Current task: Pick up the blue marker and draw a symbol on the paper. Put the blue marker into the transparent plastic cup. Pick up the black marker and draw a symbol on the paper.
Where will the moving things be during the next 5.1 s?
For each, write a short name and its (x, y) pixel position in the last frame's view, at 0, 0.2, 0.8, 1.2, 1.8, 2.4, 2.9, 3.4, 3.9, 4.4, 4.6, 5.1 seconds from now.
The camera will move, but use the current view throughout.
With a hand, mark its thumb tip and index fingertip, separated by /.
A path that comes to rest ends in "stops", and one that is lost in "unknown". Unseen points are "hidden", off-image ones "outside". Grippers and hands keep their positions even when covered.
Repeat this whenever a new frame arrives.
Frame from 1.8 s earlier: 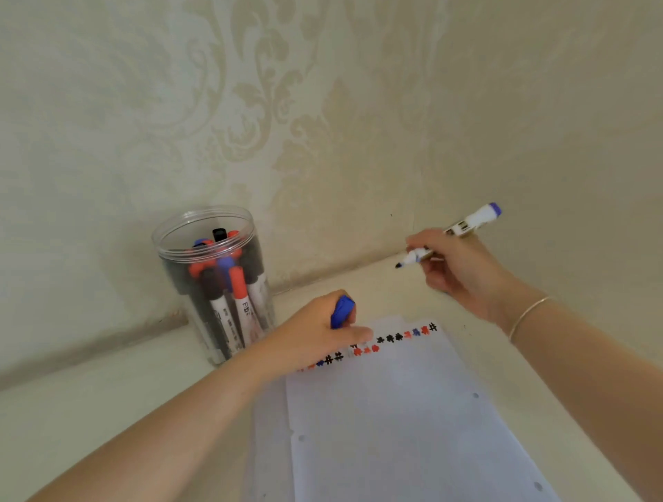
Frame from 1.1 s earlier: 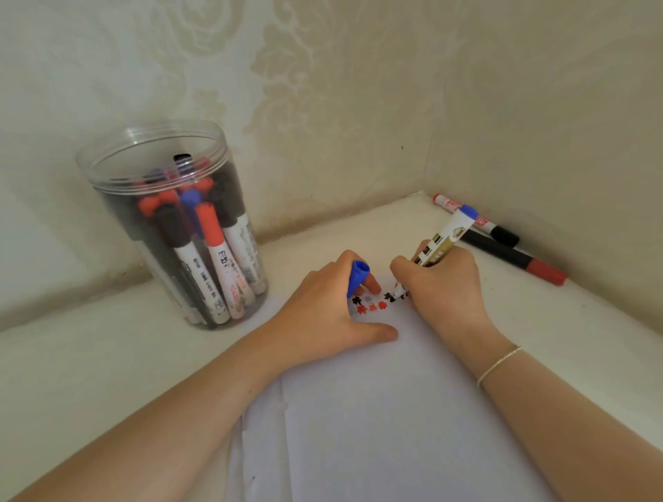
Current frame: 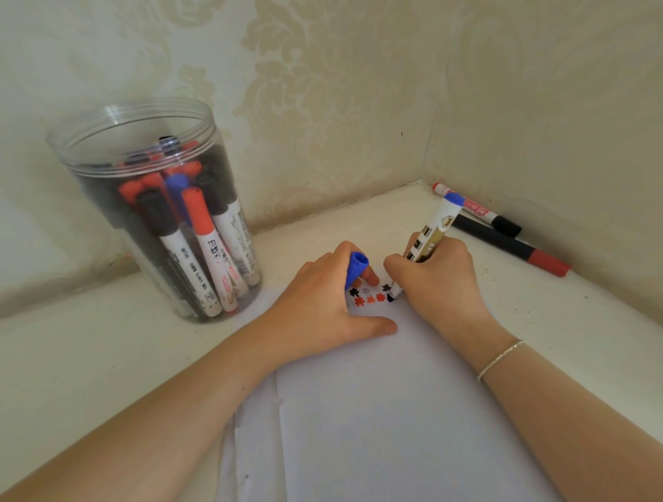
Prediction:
white marker with blue end: (429, 239) (433, 238) (449, 244) (410, 253) (396, 257) (303, 70) (29, 8) (111, 73) (126, 99) (94, 101) (110, 107) (147, 157)
blue marker cap: (355, 267) (355, 267) (348, 266) (349, 270) (348, 274) (206, 41) outside outside (103, 7) (41, 18) (79, 24) (145, 141)
left hand: (404, 328)/(375, 270) (403, 328)/(374, 271) (360, 272)/(373, 267) (371, 276)/(382, 261) (391, 274)/(378, 263) (305, 46)/outside outside outside (134, 33)/outside (83, 45)/outside (96, 40)/outside (135, 98)/(164, 122)
right hand: (392, 260)/(408, 264) (396, 256)/(415, 263) (423, 218)/(422, 231) (380, 247)/(388, 251) (406, 222)/(411, 247) (342, 63)/(353, 88) (173, 105)/(132, 103) (197, 129)/(180, 144) (193, 137)/(197, 160) (179, 170)/(199, 170) (186, 159)/(202, 162) (174, 151)/(200, 147)

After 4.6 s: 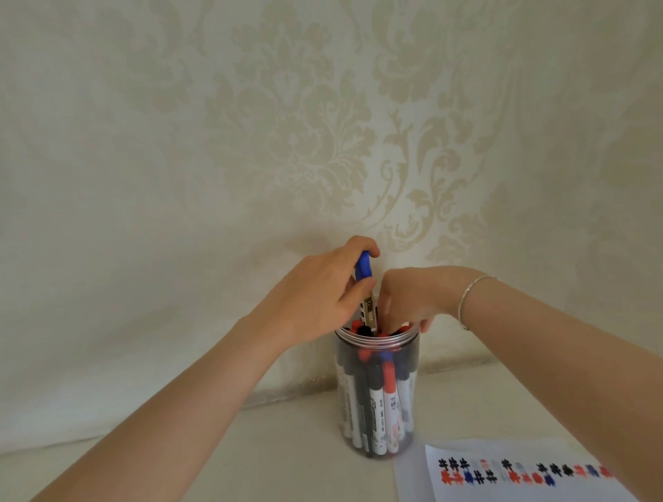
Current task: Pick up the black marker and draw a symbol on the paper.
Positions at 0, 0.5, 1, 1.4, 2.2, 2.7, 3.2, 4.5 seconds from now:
white marker with blue end: (368, 306) (367, 328) hidden hidden hidden hidden hidden hidden
blue marker cap: (363, 266) (366, 316) (366, 322) stops
black marker with red end: outside outside outside outside outside outside (608, 378) (634, 427)
red marker cap: hidden hidden hidden hidden hidden hidden (547, 413) (504, 431)
left hand: (371, 276)/(378, 252) (372, 296)/(377, 305) (369, 312)/(369, 307) (371, 310)/(386, 309) (593, 330)/(602, 293) (566, 449)/(563, 431) (601, 417)/(602, 434) (532, 479)/(526, 446)
right hand: (384, 328)/(386, 326) (377, 322)/(391, 319) (390, 311)/(386, 314) (400, 305)/(377, 309) (581, 365)/(561, 335) outside/(653, 411) (575, 362)/(599, 372) (559, 415)/(587, 433)

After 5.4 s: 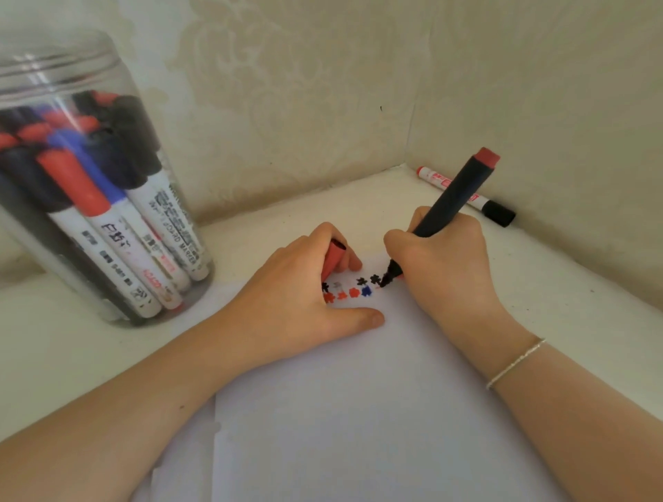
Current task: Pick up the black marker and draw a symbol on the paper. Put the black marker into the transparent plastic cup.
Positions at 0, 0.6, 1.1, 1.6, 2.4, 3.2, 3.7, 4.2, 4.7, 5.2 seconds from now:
black marker with red end: (443, 212) (449, 211) (442, 211) (468, 220) (406, 232) (354, 232) (349, 213) outside outside outside
red marker cap: (333, 258) (334, 258) (333, 259) (310, 234) (327, 258) hidden hidden hidden hidden hidden
left hand: (390, 321)/(361, 264) (390, 323)/(363, 262) (392, 322)/(362, 262) (326, 242)/(351, 234) (366, 257)/(372, 258) (315, 182)/(326, 253) (321, 80)/(286, 187) outside unknown
right hand: (391, 239)/(414, 243) (391, 239)/(409, 242) (389, 240)/(406, 244) (411, 189)/(409, 200) (382, 215)/(375, 229) (390, 183)/(412, 247) (380, 201)/(372, 268) outside (75, 68)/(89, 95) (109, 73)/(114, 87)

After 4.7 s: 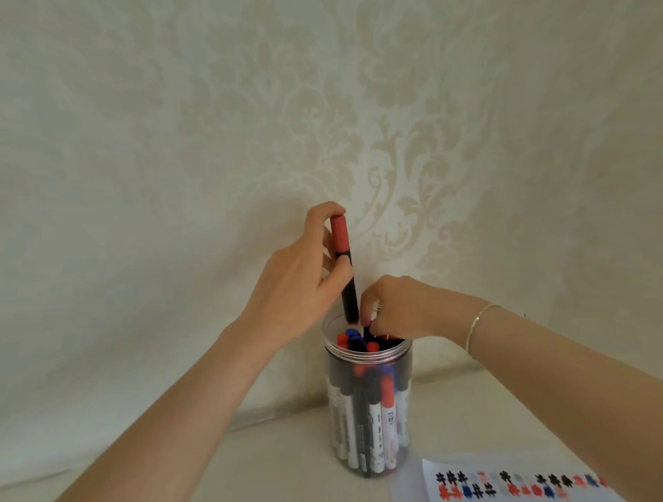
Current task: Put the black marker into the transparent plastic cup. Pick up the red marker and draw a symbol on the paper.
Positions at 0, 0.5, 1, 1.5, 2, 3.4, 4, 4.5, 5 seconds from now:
black marker with red end: (346, 273) (360, 287) (351, 286) (334, 277) (340, 279) (373, 345) hidden hidden hidden
red marker cap: (340, 234) (349, 247) (342, 246) (318, 240) (317, 236) (373, 338) stops
white marker with red print: (612, 396) (612, 396) (612, 396) (612, 396) (612, 396) (612, 396) (601, 394) (593, 392) (618, 374)
black marker cap: hidden hidden hidden hidden hidden hidden hidden (633, 442) (582, 426)
left hand: (348, 255)/(349, 209) (355, 266)/(361, 224) (349, 265)/(355, 221) (328, 258)/(333, 217) (323, 254)/(323, 214) (365, 327)/(359, 322) (584, 361)/(602, 335) (543, 409)/(541, 398) (604, 416)/(589, 462)
right hand: (375, 319)/(368, 325) (382, 316)/(385, 324) (372, 342)/(388, 344) (385, 335)/(381, 330) (363, 330)/(387, 340) (370, 317)/(375, 323) (598, 401)/(583, 366) (585, 393)/(596, 396) (539, 389)/(588, 400)

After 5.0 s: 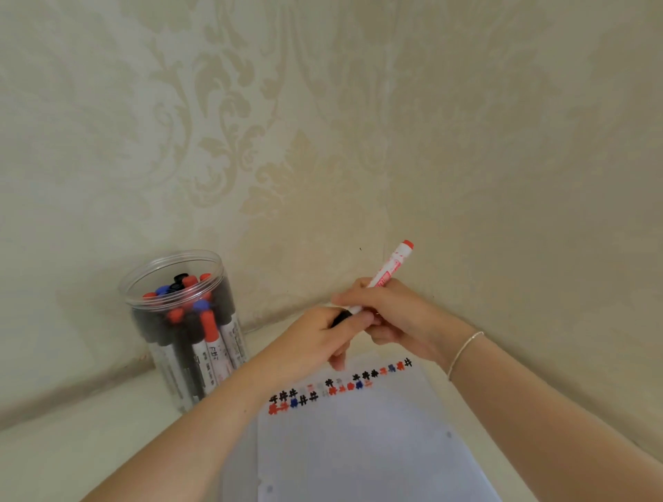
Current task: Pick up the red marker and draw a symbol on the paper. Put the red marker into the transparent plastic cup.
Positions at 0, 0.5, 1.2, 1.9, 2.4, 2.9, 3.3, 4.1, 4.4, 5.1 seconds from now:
white marker with red print: (382, 276) (382, 272) (416, 323) (406, 332) (407, 331) (403, 330) (401, 332) (391, 335) (398, 338) (360, 343)
black marker cap: (341, 319) (335, 314) (331, 354) (340, 367) (339, 367) (339, 366) (339, 366) (335, 363) (340, 367) (329, 367)
left hand: (373, 311)/(355, 347) (376, 308)/(351, 346) (341, 382)/(342, 361) (380, 410)/(359, 373) (377, 408)/(363, 374) (379, 409)/(366, 373) (378, 409)/(366, 372) (352, 363)/(359, 366) (358, 370)/(361, 368) (360, 361)/(352, 379)
right hand: (331, 301)/(362, 301) (337, 299)/(346, 314) (384, 332)/(391, 335) (385, 344)/(391, 347) (389, 346)/(404, 356) (389, 345)/(405, 356) (386, 350)/(404, 359) (386, 317)/(382, 328) (394, 326)/(401, 343) (390, 319)/(396, 333)

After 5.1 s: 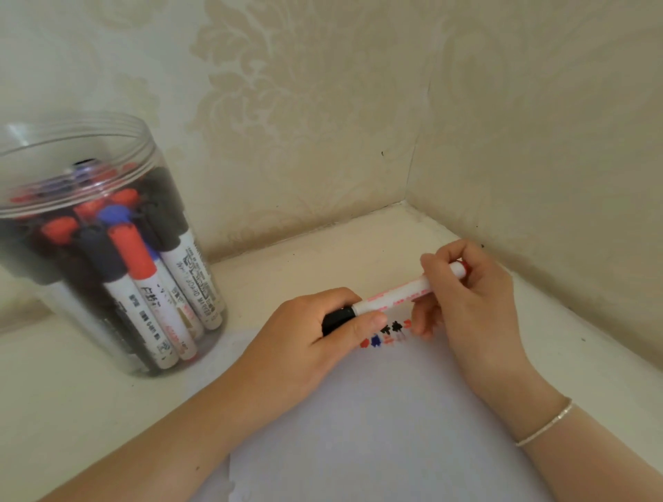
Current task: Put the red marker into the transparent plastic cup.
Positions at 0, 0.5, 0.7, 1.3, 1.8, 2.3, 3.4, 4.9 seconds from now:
white marker with red print: (399, 295) (395, 294) (363, 251) outside outside outside outside (139, 183)
black marker cap: (338, 320) (332, 314) (289, 258) outside outside outside outside (136, 172)
left hand: (386, 316)/(369, 338) (383, 307)/(378, 315) (353, 247)/(312, 232) outside outside outside outside (133, 149)/(150, 158)
right hand: (426, 255)/(436, 275) (411, 255)/(430, 287) (395, 217)/(408, 252) (106, 93)/(88, 121) (117, 173)/(124, 149) (129, 180)/(110, 151) (144, 155)/(131, 168) (145, 124)/(126, 135)

